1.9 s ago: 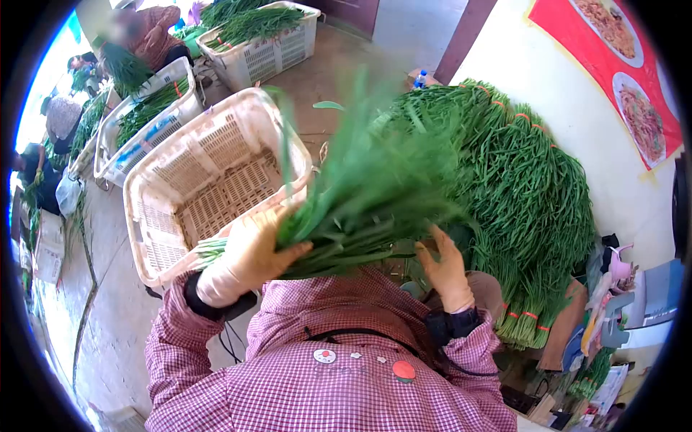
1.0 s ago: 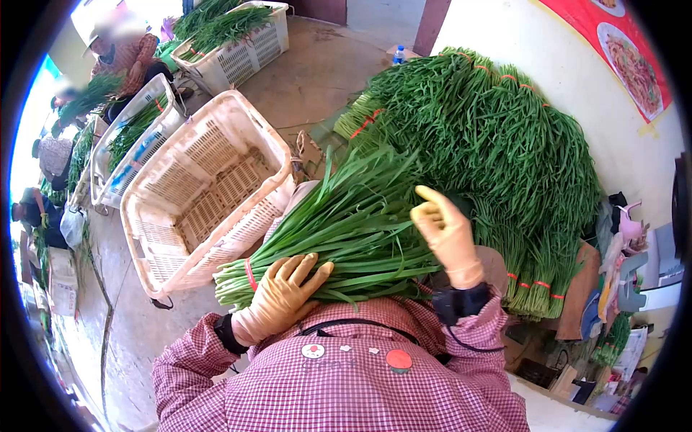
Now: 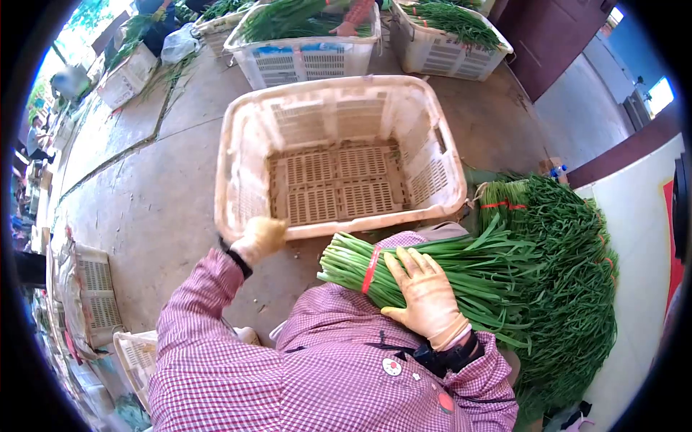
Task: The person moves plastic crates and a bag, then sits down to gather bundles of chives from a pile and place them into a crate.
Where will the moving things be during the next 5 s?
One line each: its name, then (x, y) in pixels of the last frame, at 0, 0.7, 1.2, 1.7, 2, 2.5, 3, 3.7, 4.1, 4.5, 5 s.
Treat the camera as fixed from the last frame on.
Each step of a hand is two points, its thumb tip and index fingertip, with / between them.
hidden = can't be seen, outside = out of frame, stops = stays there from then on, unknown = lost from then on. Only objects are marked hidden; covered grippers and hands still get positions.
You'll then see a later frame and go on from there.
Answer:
white plastic crate: (337, 162) (352, 189) stops
chive bundle with red tie: (427, 275) (465, 286) (460, 150) (311, 209) (316, 208) (341, 231) (357, 227) stops
chive bundle with red tie: hidden hidden hidden hidden hidden hidden (509, 358) (509, 358) (503, 372) (500, 368) (555, 376)
left hand: (278, 237)/(275, 235) (372, 307)/(418, 242) (382, 189)/(399, 131) (271, 245)/(278, 218) (285, 232)/(277, 221) (289, 259)/(296, 230) (316, 185)/(326, 186) (495, 338)/(507, 331) (484, 339)/(488, 333) (485, 331)/(487, 324) (530, 331)/(521, 333)
right hand: (386, 308)/(391, 254) (424, 328)/(439, 290) (504, 333)/(524, 317) (468, 305)/(478, 285) (458, 299)/(467, 279) (449, 293)/(460, 281) (533, 347)/(545, 340) (480, 385)/(490, 395) (480, 380)/(498, 388) (483, 378)/(490, 381) (541, 404)/(542, 387)

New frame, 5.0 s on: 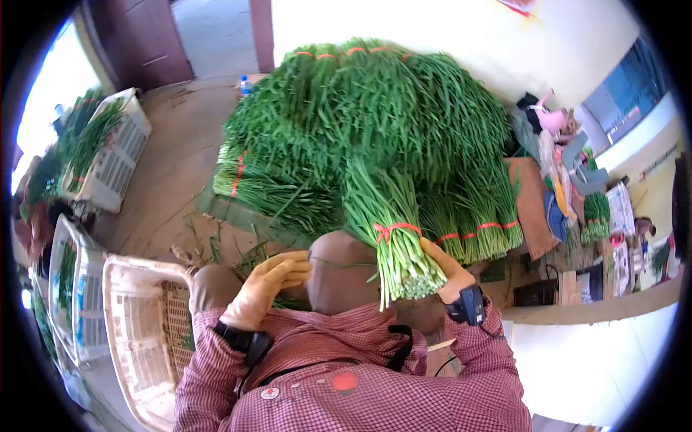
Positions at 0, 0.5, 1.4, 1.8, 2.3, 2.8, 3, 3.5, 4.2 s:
chive bundle with red tie: (391, 221) (243, 242) (237, 236) (224, 240) (245, 232) (222, 239) (218, 233) (220, 203) (240, 286)
left hand: (289, 261)/(305, 256) (223, 235)/(262, 221) (222, 230)/(239, 222) (230, 234)/(245, 226) (228, 231)/(247, 222) (228, 235)/(246, 224) (234, 236)/(250, 226) (183, 248)/(219, 242) (205, 294)/(213, 281)
right hand: (429, 252)/(406, 239) (282, 284)/(287, 262) (268, 337)/(278, 333) (261, 295)/(250, 284) (281, 281)/(263, 266) (280, 279)/(286, 275) (287, 298)/(295, 289) (260, 238)/(249, 220) (267, 300)/(261, 293)

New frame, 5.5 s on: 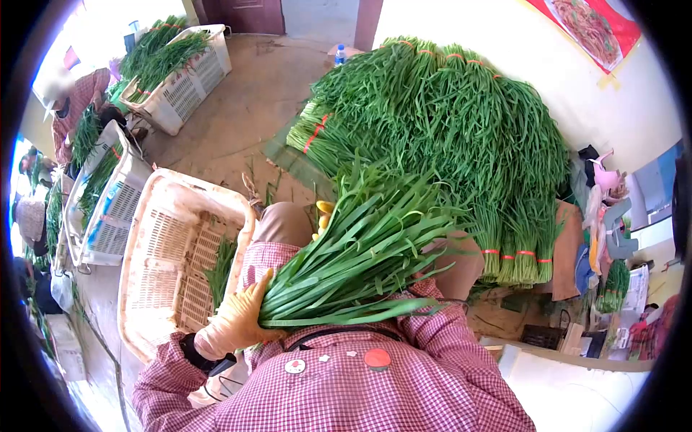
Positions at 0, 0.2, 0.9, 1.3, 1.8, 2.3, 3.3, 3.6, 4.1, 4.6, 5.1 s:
chive bundle with red tie: (346, 259) (338, 249) (345, 264) (338, 266) (329, 265) (319, 266) (308, 267) (327, 260) (332, 260) (339, 264) (335, 265)
left hand: (285, 338)/(268, 267) (278, 330)/(255, 258) (298, 319)/(278, 247) (299, 318)/(278, 249) (297, 319)/(274, 251) (296, 318)/(272, 251) (297, 313)/(274, 250) (293, 310)/(263, 249) (296, 325)/(278, 251) (281, 264)/(283, 253) (274, 324)/(269, 259)
right hand: (327, 226)/(320, 214) (314, 222)/(307, 211) (406, 219)/(399, 212) (442, 246)/(443, 232) (379, 262)/(385, 240) (375, 244)/(377, 240) (335, 290)/(333, 284) (417, 309)/(391, 303) (360, 264)/(353, 245) (392, 283)/(388, 264) (402, 275)/(396, 256)

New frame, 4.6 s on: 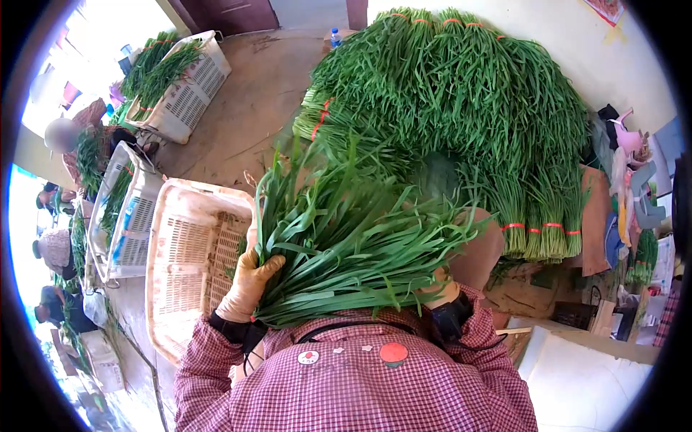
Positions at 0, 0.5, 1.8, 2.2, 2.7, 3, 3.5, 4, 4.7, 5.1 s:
chive bundle with red tie: (341, 254) (339, 254) (269, 215) (202, 225) (162, 255) (230, 283) (237, 275) (251, 277) (226, 287) (226, 287)
left hand: (280, 259)/(282, 247) (278, 320)/(269, 255) (293, 221)/(313, 220) (212, 234)/(228, 235) (184, 305)/(161, 288) (232, 333)/(214, 315) (240, 315)/(222, 307) (252, 323)/(237, 312) (234, 253)/(230, 232) (366, 251)/(378, 230)
right hand: (401, 270)/(396, 250) (413, 260)/(406, 240) (279, 266)/(277, 261) (344, 257)/(352, 250) (320, 246)/(328, 237) (324, 247)/(332, 239) (322, 254)/(328, 248) (321, 253)/(330, 246) (485, 232)/(487, 228) (509, 242)/(523, 236)

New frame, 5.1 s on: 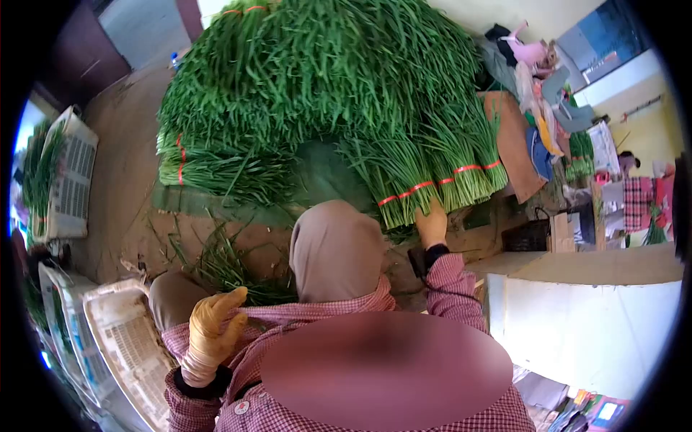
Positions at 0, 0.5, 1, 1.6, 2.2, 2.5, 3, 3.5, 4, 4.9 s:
chive bundle with red tie: (411, 171) (413, 170) (397, 188) (214, 255) (158, 272) (170, 245) (182, 238) (193, 235) (172, 243) (184, 306)
left hand: (243, 316)/(241, 292) (251, 297)/(251, 278) (245, 299)/(244, 277) (178, 255)/(224, 233) (164, 244)/(180, 229) (156, 243)/(171, 228) (162, 240)/(176, 223) (163, 239)/(182, 220) (159, 252)/(177, 240) (150, 324)/(155, 301)
right hand: (419, 209)/(433, 196) (409, 192)/(437, 170) (429, 211)/(407, 211) (267, 290)/(246, 295) (198, 346)/(178, 335) (259, 349)/(258, 340) (268, 328)/(277, 321) (175, 275)/(151, 235) (203, 341)/(198, 282) (251, 313)/(228, 308)

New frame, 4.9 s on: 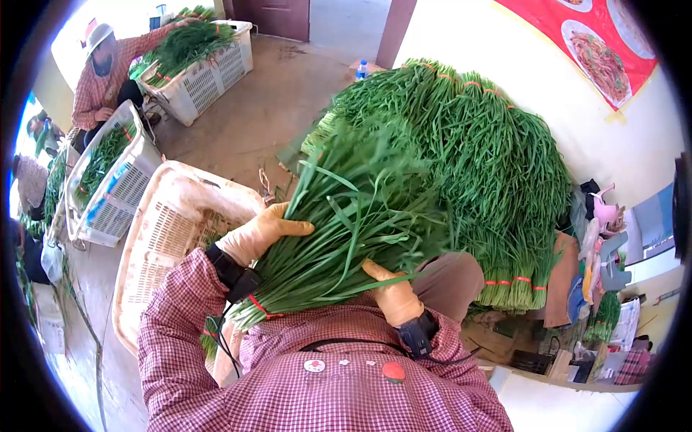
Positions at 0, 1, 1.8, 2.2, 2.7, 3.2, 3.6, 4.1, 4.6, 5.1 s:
chive bundle with red tie: (335, 238) (376, 278) (329, 259) (330, 270) (320, 267) (315, 268) (333, 266) (324, 273) (333, 275) (327, 294)
left hand: (312, 227)/(319, 218) (314, 306)/(315, 249) (269, 299)/(277, 264) (263, 300)/(270, 267) (262, 303)/(268, 273) (262, 303)/(266, 275) (265, 303)/(270, 273) (267, 307)/(271, 277) (271, 310)/(271, 281) (284, 330)/(307, 295)
right hand: (368, 278)/(359, 263) (477, 263)/(464, 236) (455, 216)/(439, 203) (392, 293)/(382, 281) (455, 258)/(451, 246) (390, 236)/(387, 211) (384, 236)/(379, 223) (420, 221)/(418, 209) (385, 239)/(381, 225) (361, 197)/(355, 191)

